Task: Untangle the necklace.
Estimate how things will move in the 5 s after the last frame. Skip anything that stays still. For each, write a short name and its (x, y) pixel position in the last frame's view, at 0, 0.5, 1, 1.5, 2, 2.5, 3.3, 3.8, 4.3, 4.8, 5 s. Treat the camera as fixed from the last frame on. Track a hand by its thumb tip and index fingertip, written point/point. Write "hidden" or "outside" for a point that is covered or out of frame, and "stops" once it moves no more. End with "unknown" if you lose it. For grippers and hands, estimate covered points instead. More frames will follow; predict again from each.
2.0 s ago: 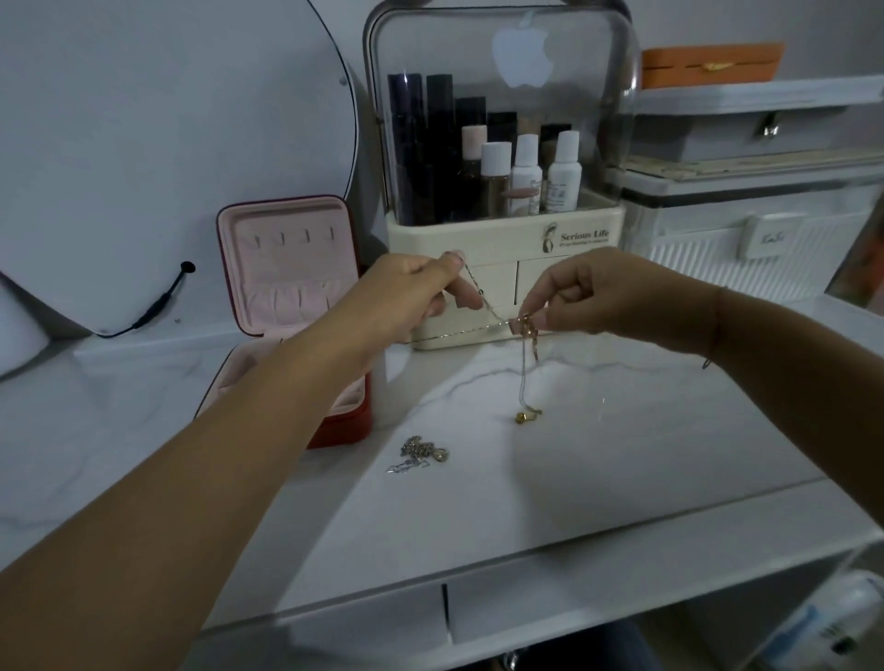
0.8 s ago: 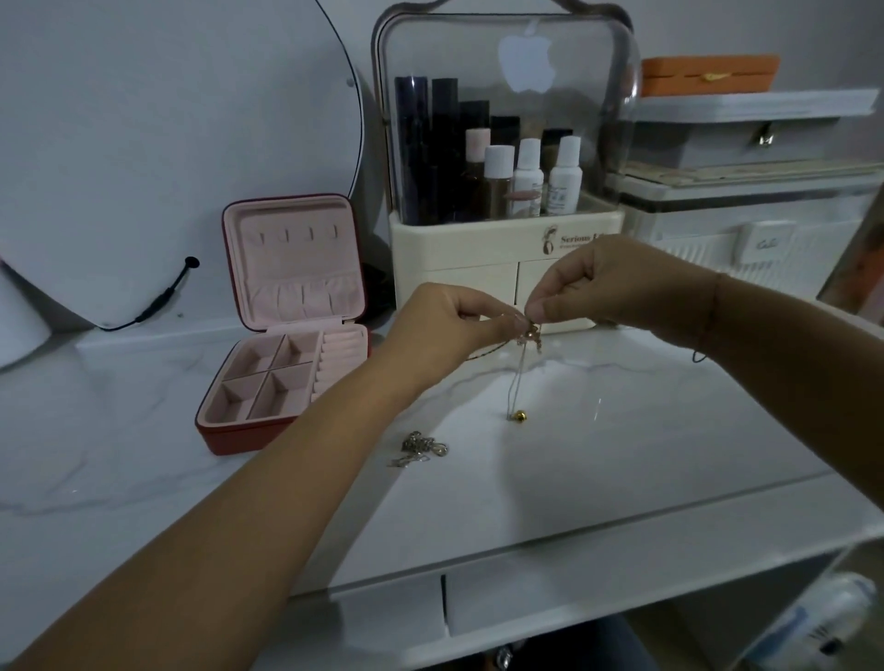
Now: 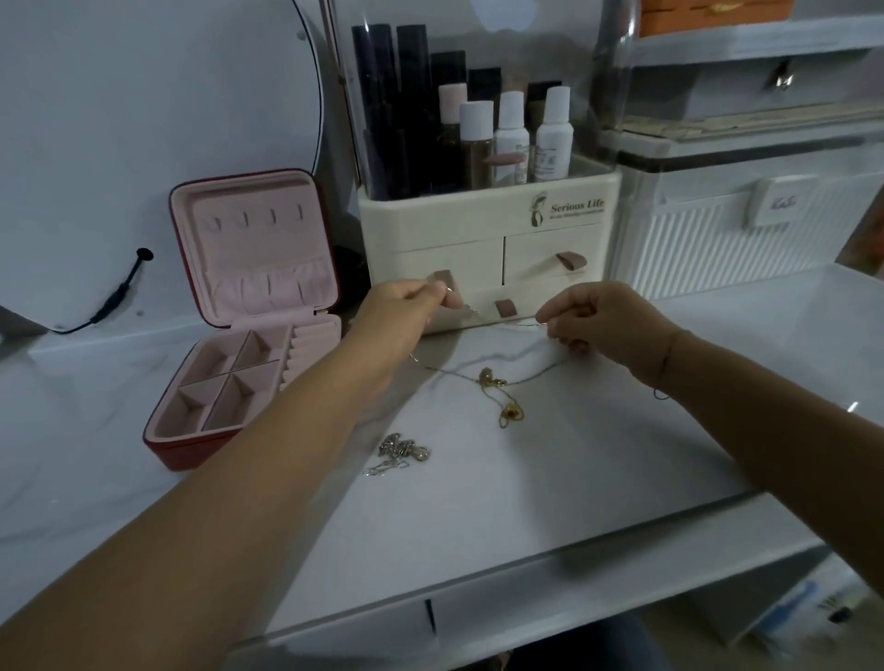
tangled thin necklace chains with gold bead: (489, 376) (488, 393) (490, 375) (492, 359) (492, 352) (499, 346) (511, 341) (505, 346) (507, 343) (508, 331) (508, 328)
left hand: (442, 281)/(463, 300) (471, 356)/(473, 346) (478, 369)/(475, 373) (489, 337)/(484, 343) (479, 336)/(477, 350) (460, 343)/(465, 350) (447, 355)/(449, 359) (421, 343)/(431, 338) (416, 339)/(435, 328) (449, 315)/(458, 333) (460, 323)/(461, 323)
right hand: (552, 327)/(540, 322) (471, 366)/(475, 363) (484, 345)/(484, 345) (486, 321)/(488, 323) (495, 313)/(495, 319) (504, 308)/(498, 328) (525, 296)/(522, 318) (538, 292)/(537, 310) (538, 291)/(536, 310) (530, 273)/(537, 295) (525, 265)/(533, 286)

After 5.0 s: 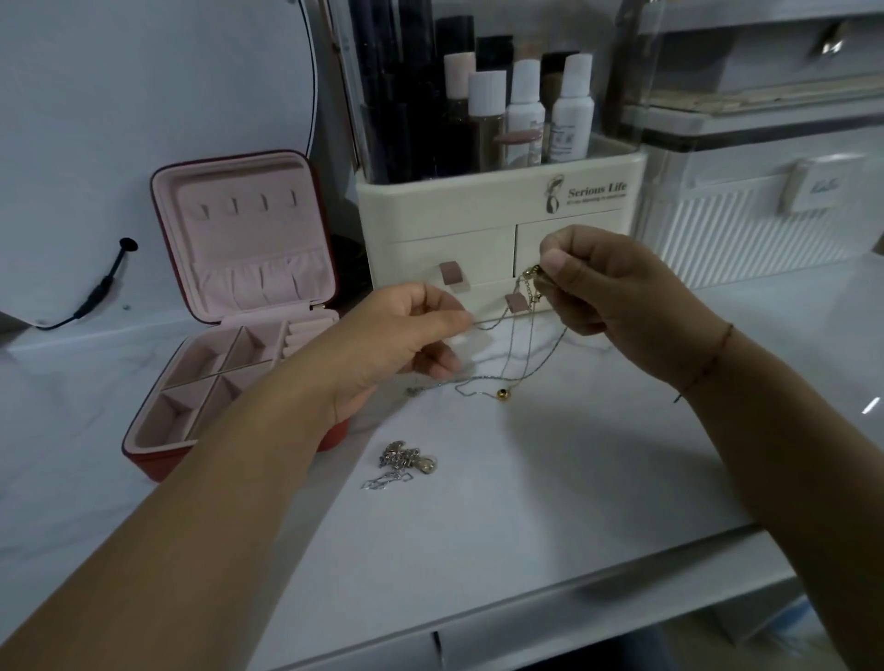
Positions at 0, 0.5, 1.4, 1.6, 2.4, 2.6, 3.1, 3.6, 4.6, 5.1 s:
tangled thin necklace chains with gold bead: (522, 327) (519, 338) (500, 331) (497, 332) (528, 318) (528, 321) (499, 321) (482, 316) (471, 343) (475, 344)
left hand: (469, 321)/(470, 320) (511, 319)/(517, 310) (499, 300)/(494, 307) (494, 300)/(490, 302) (468, 329)/(455, 329) (451, 310)/(447, 319) (449, 282)/(451, 290) (445, 274)/(457, 285) (462, 277)/(474, 280) (465, 281)/(473, 289)
right hand: (542, 256)/(551, 280) (531, 265)/(534, 285) (512, 277)/(518, 300) (509, 276)/(504, 291) (566, 223)/(551, 250) (542, 239)/(534, 264) (523, 267)/(520, 281) (532, 261)/(523, 271) (479, 325)/(470, 322) (472, 307)/(488, 300)

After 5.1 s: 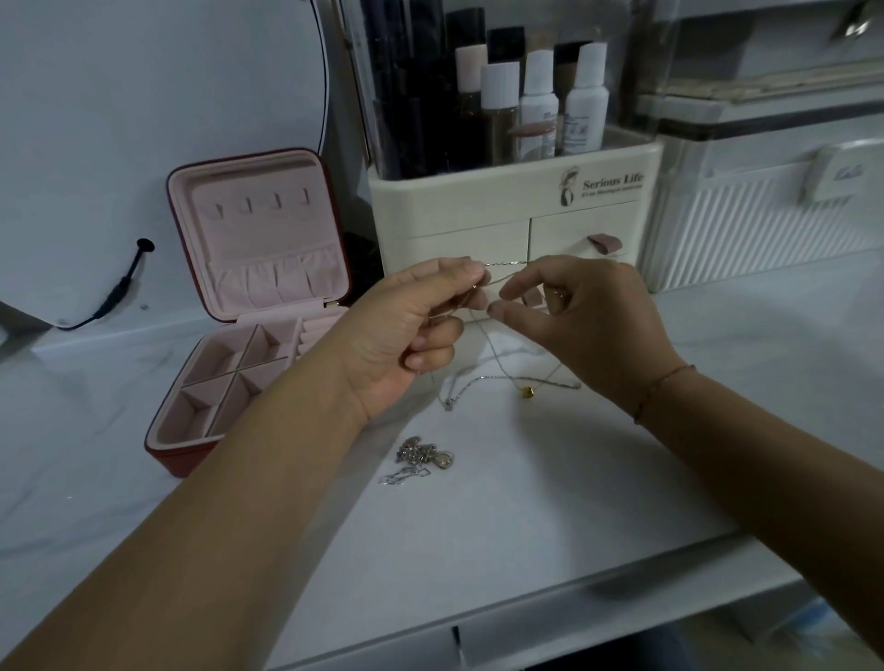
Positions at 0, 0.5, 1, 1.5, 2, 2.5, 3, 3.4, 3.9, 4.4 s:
tangled thin necklace chains with gold bead: (490, 339) (487, 347) (497, 340) (511, 327) (518, 327) (512, 326) (503, 337) (498, 352) (497, 322) (501, 316)
left hand: (480, 276)/(489, 284) (478, 272)/(484, 281) (451, 273)/(457, 286) (460, 264)/(483, 300) (457, 303)/(483, 314) (466, 332)/(476, 313) (500, 335)/(476, 293) (486, 252)/(494, 295) (469, 249)/(495, 300) (466, 282)/(482, 304)
right hand: (487, 301)/(503, 295) (492, 290)/(501, 296) (521, 286)/(514, 326) (550, 249)/(579, 284) (561, 238)/(597, 272) (558, 254)/(557, 273) (573, 262)/(542, 265) (563, 272)/(522, 299) (523, 289)/(509, 234) (532, 285)/(532, 192)

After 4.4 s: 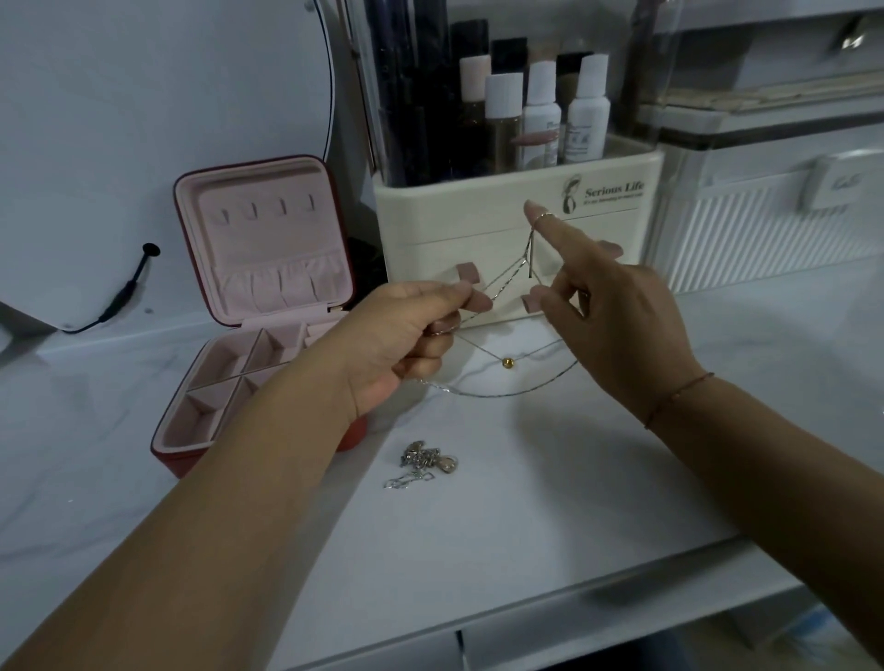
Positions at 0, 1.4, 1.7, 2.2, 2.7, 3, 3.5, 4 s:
tangled thin necklace chains with gold bead: (504, 321) (495, 370) (504, 359) (524, 347) (525, 360) (519, 360) (508, 362) (488, 359)
left hand: (470, 288)/(485, 309) (432, 251)/(452, 264) (393, 238)/(431, 261) (422, 250)/(453, 279) (503, 326)/(503, 298) (503, 330)/(497, 317) (470, 309)/(475, 306) (481, 308)/(476, 294)
right hand: (535, 290)/(535, 199) (542, 351)/(506, 352) (555, 345)/(537, 365) (567, 334)/(577, 329) (515, 286)/(493, 280) (497, 277)/(484, 273) (490, 300)/(490, 300) (483, 317)/(475, 300)

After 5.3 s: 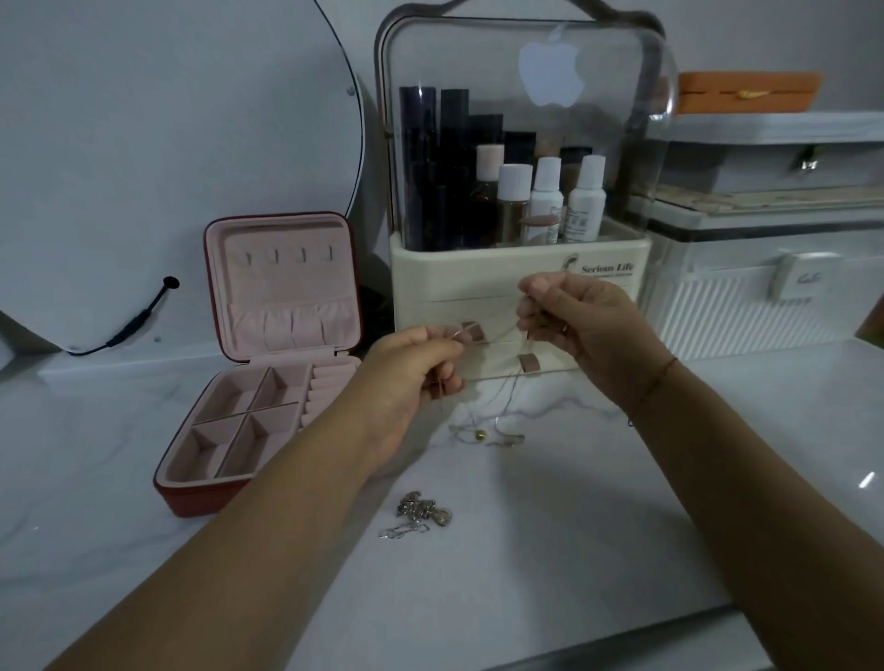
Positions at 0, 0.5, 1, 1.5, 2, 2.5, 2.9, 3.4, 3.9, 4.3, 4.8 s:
tangled thin necklace chains with gold bead: (500, 390) (508, 323) (513, 334) (514, 350) (520, 354) (516, 376) (505, 391) (487, 383) (494, 387) (487, 388) (480, 379)
left hand: (458, 346)/(472, 341) (428, 330)/(439, 323) (411, 292)/(415, 309) (420, 298)/(423, 312) (441, 316)/(436, 331) (494, 357)/(488, 347) (502, 358)/(508, 350) (474, 348)/(486, 349) (493, 353)/(502, 355) (486, 355)/(490, 367) (469, 344)/(486, 352)
right hand: (535, 284)/(519, 290) (586, 258)/(578, 261) (587, 257)/(580, 270) (587, 253)/(569, 268) (602, 244)/(577, 261) (516, 294)/(477, 317) (495, 319)/(466, 341) (492, 306)/(491, 331) (488, 307)/(503, 345) (479, 331)/(488, 349) (488, 355)/(475, 339)

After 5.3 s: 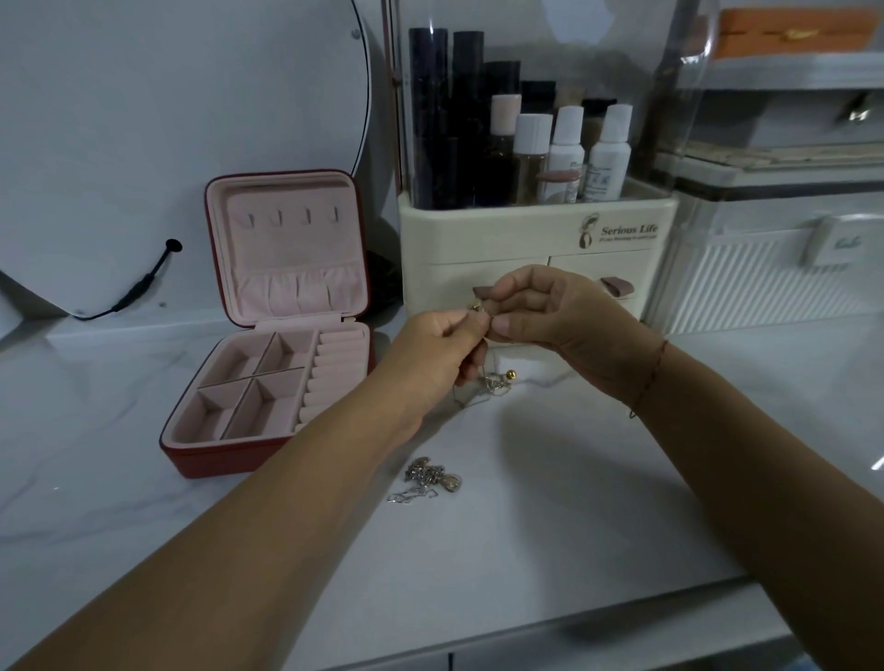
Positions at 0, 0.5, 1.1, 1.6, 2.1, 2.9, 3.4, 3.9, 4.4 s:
left hand: (486, 312)/(492, 351) (499, 331)/(487, 320) (483, 318)/(490, 319) (515, 345)/(508, 328) (490, 318)/(496, 324) (488, 312)/(501, 319) (480, 309)/(485, 315) (478, 307)/(484, 312) (465, 302)/(471, 316)
right hand: (494, 328)/(489, 300) (498, 322)/(509, 298) (511, 312)/(519, 291) (507, 311)/(518, 294) (490, 317)/(490, 308) (505, 287)/(495, 308) (479, 339)/(479, 318) (479, 344)/(481, 337) (492, 317)/(490, 320)

